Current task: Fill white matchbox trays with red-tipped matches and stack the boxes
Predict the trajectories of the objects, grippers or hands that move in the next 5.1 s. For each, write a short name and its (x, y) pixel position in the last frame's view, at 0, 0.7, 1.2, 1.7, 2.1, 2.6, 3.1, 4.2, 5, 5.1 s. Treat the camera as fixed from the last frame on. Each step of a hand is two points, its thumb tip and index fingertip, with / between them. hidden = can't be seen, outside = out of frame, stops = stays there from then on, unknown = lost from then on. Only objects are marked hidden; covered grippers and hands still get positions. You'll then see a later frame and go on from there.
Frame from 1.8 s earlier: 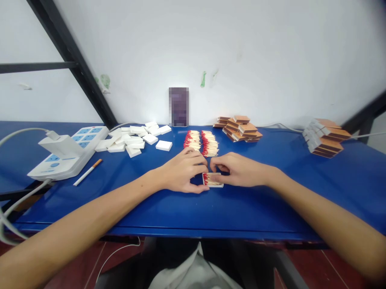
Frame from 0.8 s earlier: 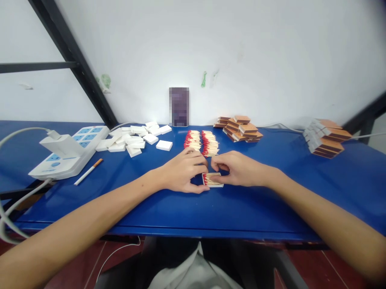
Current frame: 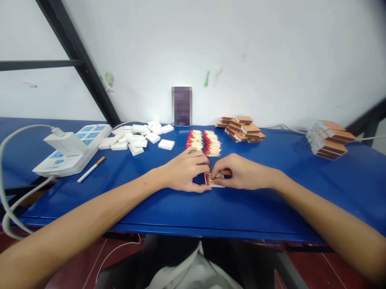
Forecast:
left hand: (211, 188)/(209, 176) (211, 189)/(208, 177) (211, 189)/(208, 176) (211, 190)/(207, 177) (211, 191)/(207, 178) (210, 193)/(209, 178) (209, 179)/(208, 170) (203, 167)/(209, 161) (202, 162)/(202, 163) (202, 163)/(203, 162)
right hand: (215, 183)/(214, 186) (215, 185)/(213, 189) (216, 186)/(213, 189) (217, 163)/(216, 164) (219, 158)/(215, 155) (219, 159)/(217, 160) (218, 160)/(218, 160) (220, 161)/(220, 163) (217, 158)/(217, 159) (219, 157)/(216, 157)

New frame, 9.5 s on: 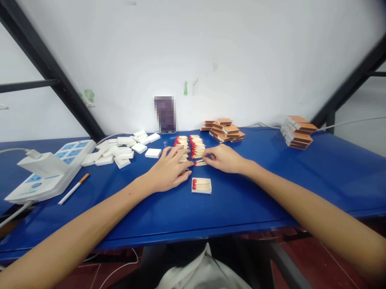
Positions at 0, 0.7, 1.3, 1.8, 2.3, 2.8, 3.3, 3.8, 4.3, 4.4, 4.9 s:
right hand: (205, 159)/(204, 162) (204, 160)/(203, 163) (205, 161)/(198, 158) (204, 162)/(197, 160) (204, 162)/(197, 159) (203, 161)/(197, 160) (203, 161)/(198, 161) (204, 160)/(201, 164) (204, 160)/(199, 161) (204, 160)/(199, 161) (204, 160)/(204, 164)

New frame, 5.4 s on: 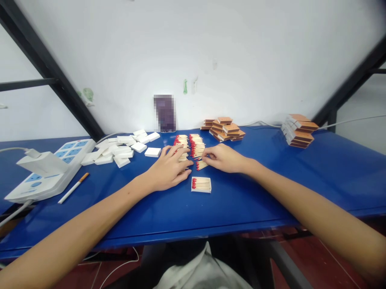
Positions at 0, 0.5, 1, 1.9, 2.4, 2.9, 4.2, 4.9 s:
left hand: (189, 171)/(193, 165) (190, 170)/(194, 169) (194, 177)/(198, 174) (195, 187)/(200, 175) (195, 194)/(198, 177) (196, 193)/(194, 179) (196, 192)/(195, 178) (202, 193)/(209, 181)
right hand: (205, 159)/(205, 163) (206, 170)/(206, 166) (207, 169)/(208, 169) (210, 172)/(207, 171) (212, 169)/(210, 169) (208, 174)/(209, 174) (209, 173)/(209, 172) (217, 173)/(213, 174)

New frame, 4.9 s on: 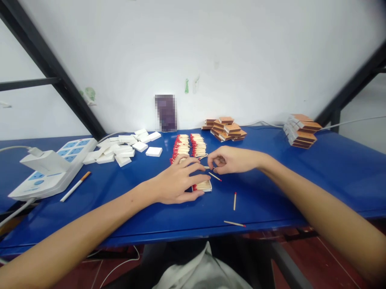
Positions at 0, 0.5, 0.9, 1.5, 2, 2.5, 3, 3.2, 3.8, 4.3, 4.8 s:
single red-tipped match: (235, 223) (235, 223) (235, 223) (235, 223) hidden hidden hidden hidden (211, 199) hidden hidden
left hand: (203, 193)/(210, 181) (202, 192)/(209, 184) (200, 189)/(207, 181) (199, 187)/(206, 181) (243, 223)/(247, 206) (244, 226)/(235, 208) (232, 222)/(234, 223) (227, 223)/(234, 223) (205, 202)/(210, 208) (200, 180)/(204, 181) (200, 184)/(208, 187)
right hand: (218, 173)/(214, 174) (216, 176)/(214, 177) (210, 171)/(208, 167) (214, 170)/(214, 170) stops

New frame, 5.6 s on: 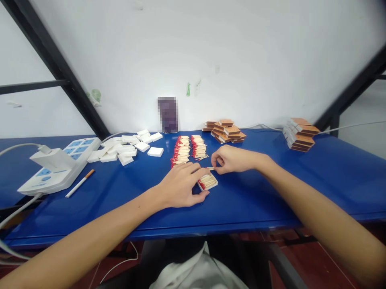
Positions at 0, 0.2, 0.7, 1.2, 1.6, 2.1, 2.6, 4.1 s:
small bunch of red-tipped matches: (211, 169) (211, 167) (207, 174) (208, 180) (208, 182) (208, 183) hidden hidden
left hand: (207, 192)/(209, 175) (205, 187)/(208, 170) (206, 188)/(202, 179) (205, 190)/(205, 181) (206, 191)/(204, 183) (205, 191)/(204, 185) (205, 191)/(207, 186) (209, 195)/(212, 178)
right hand: (218, 172)/(218, 171) (219, 170)/(217, 170) (216, 181)/(213, 182) (211, 183)/(209, 184) (212, 184)/(214, 184) (213, 183)/(214, 183) (213, 185)/(209, 176) (210, 190)/(211, 182)

